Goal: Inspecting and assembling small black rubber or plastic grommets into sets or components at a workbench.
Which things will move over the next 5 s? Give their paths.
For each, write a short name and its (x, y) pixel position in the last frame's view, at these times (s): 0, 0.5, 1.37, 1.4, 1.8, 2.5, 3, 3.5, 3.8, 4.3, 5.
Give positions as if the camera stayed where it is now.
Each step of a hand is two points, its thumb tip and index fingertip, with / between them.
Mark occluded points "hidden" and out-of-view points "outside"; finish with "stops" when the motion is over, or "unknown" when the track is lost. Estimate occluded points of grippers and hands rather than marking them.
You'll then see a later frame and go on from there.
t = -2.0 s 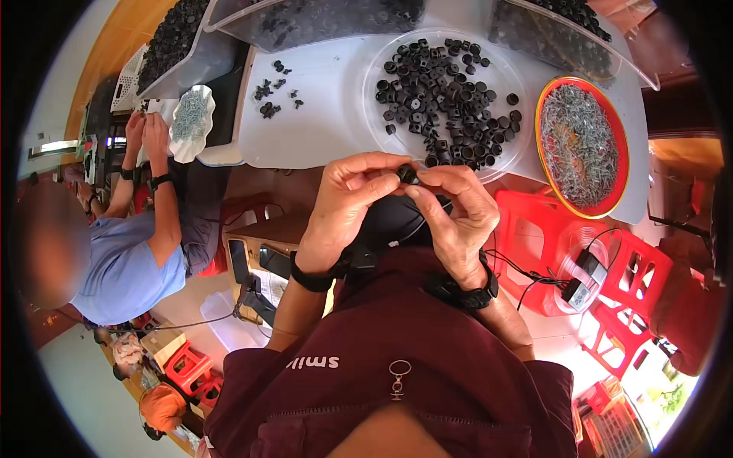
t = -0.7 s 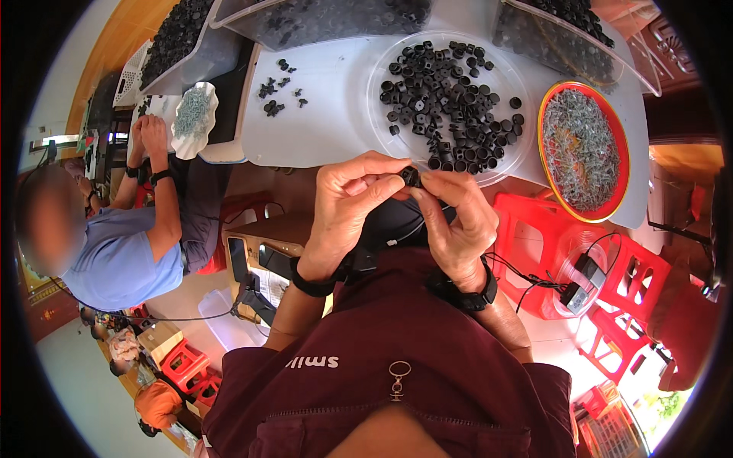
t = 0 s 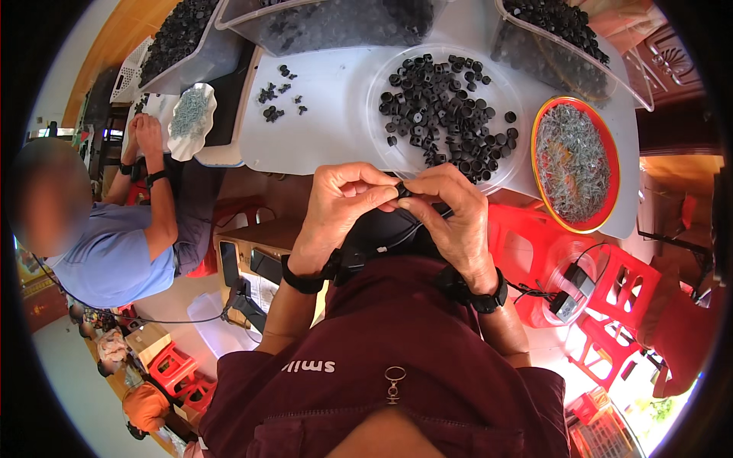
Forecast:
black plastic cap assembly: (401, 189) (412, 181) (410, 170) (413, 170) (575, 44) hidden hidden hidden hidden hidden hidden
left hand: (391, 188)/(396, 184) (402, 187)/(415, 175) (399, 179)/(413, 163) (400, 179)/(413, 163) (373, 171)/(381, 155) (375, 168)/(385, 161) (373, 166)/(383, 159) (371, 165)/(380, 159) (375, 160)/(386, 147) (384, 164)/(393, 151) (388, 163)/(396, 152)
right hand: (406, 204)/(411, 185) (412, 192)/(424, 179) (409, 176)/(418, 167) (409, 177)/(418, 168) (575, 54)/(588, 39) (425, 152)/(423, 137) (429, 147)/(420, 135) (407, 147)/(400, 135) (396, 168)/(394, 152) (543, 163)/(547, 154) (571, 166)/(571, 159)

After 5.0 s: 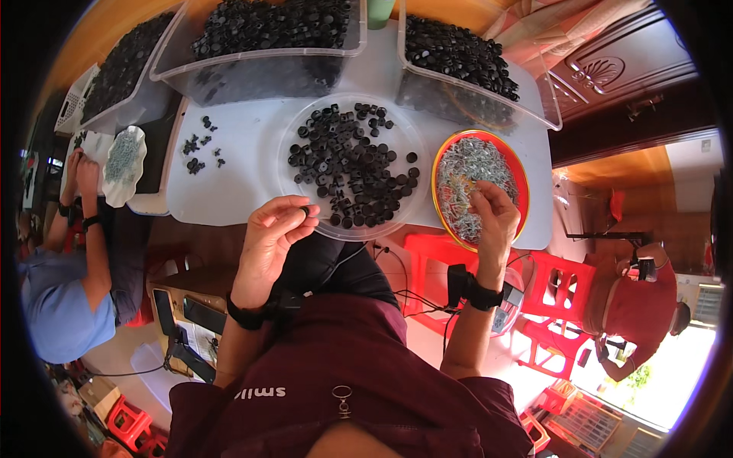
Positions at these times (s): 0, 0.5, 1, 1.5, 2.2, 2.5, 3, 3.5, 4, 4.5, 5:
small black plastic disc: (305, 211) (320, 219) (321, 225) (331, 233) (344, 240) (362, 222) (370, 224) (364, 221) (342, 227) (336, 228) (336, 226)
small metal spring: hidden (365, 209) (327, 222) (333, 232) (345, 239) (357, 222) (366, 220) (360, 217) (334, 230) (334, 227) hidden
round black plastic cap: hidden hidden hidden hidden hidden hidden (329, 192) (309, 196) (324, 220) (327, 224) (330, 224)
left hand: (297, 213)/(304, 202) (305, 218)/(316, 206) (309, 226)/(317, 216) (322, 239)/(328, 227) (331, 233)/(337, 225) (323, 206)/(322, 195) (328, 199)/(328, 187) (312, 201)/(312, 189) (308, 219)/(321, 205) (314, 225)/(323, 208) (320, 233)/(324, 212)
right hand: (476, 193)/(476, 187) (375, 218)/(369, 202) (330, 233)/(333, 216) (336, 241)/(342, 230) (335, 248)/(342, 231) (354, 234)/(358, 215) (367, 231)/(374, 215) (364, 228)/(369, 214) (343, 239)/(346, 222) stops

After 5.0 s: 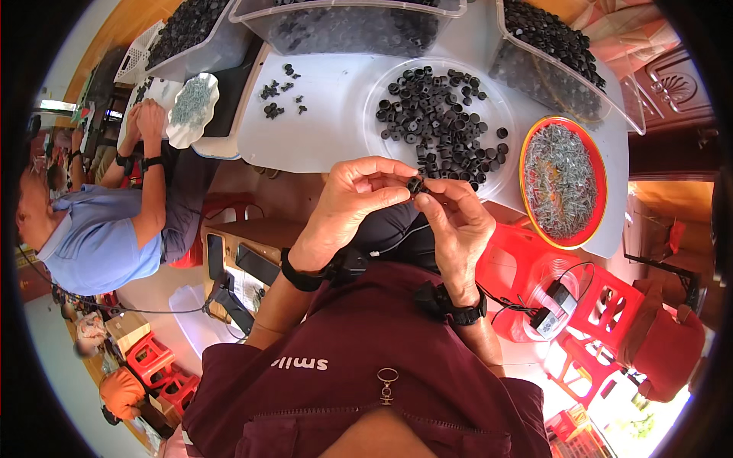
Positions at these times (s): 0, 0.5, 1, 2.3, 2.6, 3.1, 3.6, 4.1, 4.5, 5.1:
left hand: (402, 192)/(410, 170) (402, 192)/(408, 171) (406, 199)/(413, 179) (396, 197)/(406, 176) (398, 202)/(409, 183) (397, 197)/(403, 180) (395, 194)/(403, 186) (394, 186)/(400, 184) (395, 186)/(407, 181) (389, 190)/(403, 176)
right hand: (422, 199)/(428, 183) (421, 197)/(427, 182) (420, 203)/(433, 193) (413, 209)/(424, 197) (413, 211)/(427, 201) (411, 207)/(424, 199) (406, 202)/(416, 189) (401, 196)/(411, 184) (403, 193)/(415, 183) (401, 186)/(412, 172)

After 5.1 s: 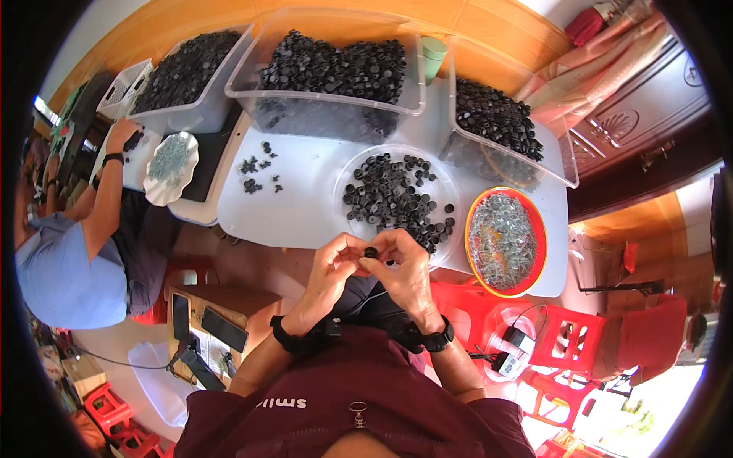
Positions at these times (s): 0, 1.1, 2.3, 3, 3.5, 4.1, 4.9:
round black plastic cap: (370, 253) (507, 118) hidden hidden hidden hidden hidden
small black plastic disc: hidden hidden hidden (397, 222) (390, 221) (378, 227) (342, 224)
left hand: (356, 263)/(368, 251) (334, 260)/(342, 256) (342, 255)/(351, 253) (360, 229)/(367, 230) (367, 222)/(374, 216) (368, 227)/(370, 216) (333, 224)/(337, 217)
right hand: (367, 260)/(376, 247) (501, 123)/(509, 113) (396, 226)/(392, 217) (395, 228)/(392, 216) (391, 229)/(395, 217) (386, 235)/(389, 225) (495, 252)/(499, 245)

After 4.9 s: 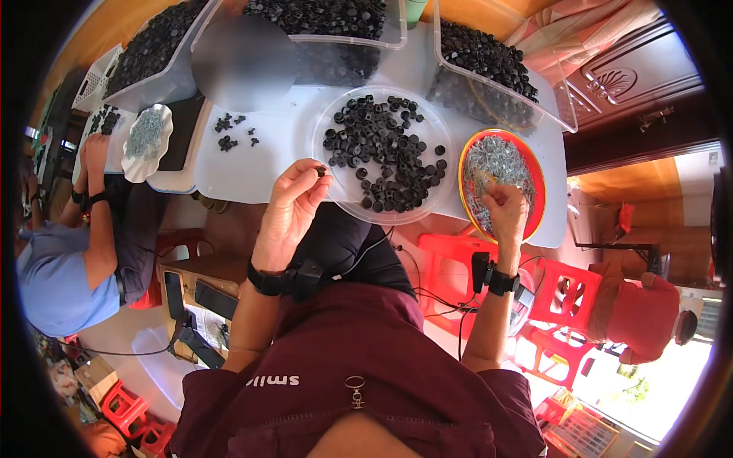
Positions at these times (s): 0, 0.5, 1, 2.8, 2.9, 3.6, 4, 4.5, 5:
small black plastic disc: (321, 172) (325, 176) (324, 180) (347, 199) (347, 199) (347, 198) (349, 201) (360, 217) (368, 217)
small metal spring: hidden hidden hidden (351, 204) (352, 204) (360, 204) (357, 204) (362, 217) (370, 217)
left hand: (311, 173)/(315, 165) (311, 174)/(321, 165) (310, 179)/(321, 171) (337, 203)/(343, 192) (337, 203)/(343, 192) (334, 195)/(342, 188) (337, 201)/(345, 191) (353, 221)/(357, 212) (355, 214)/(364, 206)
right hand: (488, 197)/(493, 190) (496, 192)/(497, 187) (491, 195)/(493, 191) (359, 205)/(359, 199) (359, 205)/(359, 199) (369, 208)/(373, 203) (362, 210)/(370, 201) (366, 223)/(373, 215) (372, 227)/(381, 215)

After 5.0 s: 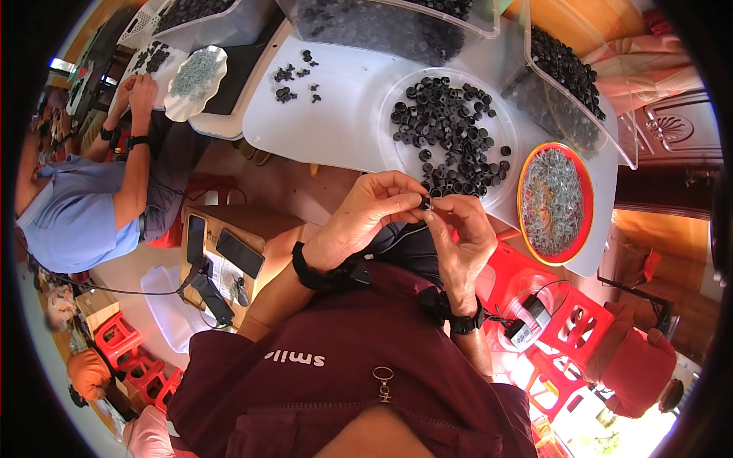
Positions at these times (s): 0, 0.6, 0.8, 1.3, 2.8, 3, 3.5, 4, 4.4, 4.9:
small black plastic disc: (425, 203) (435, 212) (449, 210) (470, 213) (436, 196) (432, 194) (426, 192) stops
small metal spring: (427, 203) (437, 211) (441, 209) (465, 211) (429, 190) (431, 188) hidden hidden hidden hidden
round black plastic cap: hidden hidden hidden hidden (415, 179) (417, 182) (422, 186) stops
left hand: (413, 196)/(422, 190) (424, 203)/(429, 200) (426, 199)/(431, 195) (438, 183)/(442, 172) (404, 175)/(416, 163) (405, 179)/(417, 167) (409, 186)/(423, 172) (413, 194)/(426, 179) (410, 194)/(423, 175) (408, 196)/(421, 175)
right hand: (427, 214)/(439, 204) (432, 216)/(445, 209) (442, 214)/(455, 207) (461, 217)/(471, 208) (431, 208)/(441, 190) (427, 205)/(436, 191) (425, 204)/(434, 191) (423, 207)/(437, 197) stops

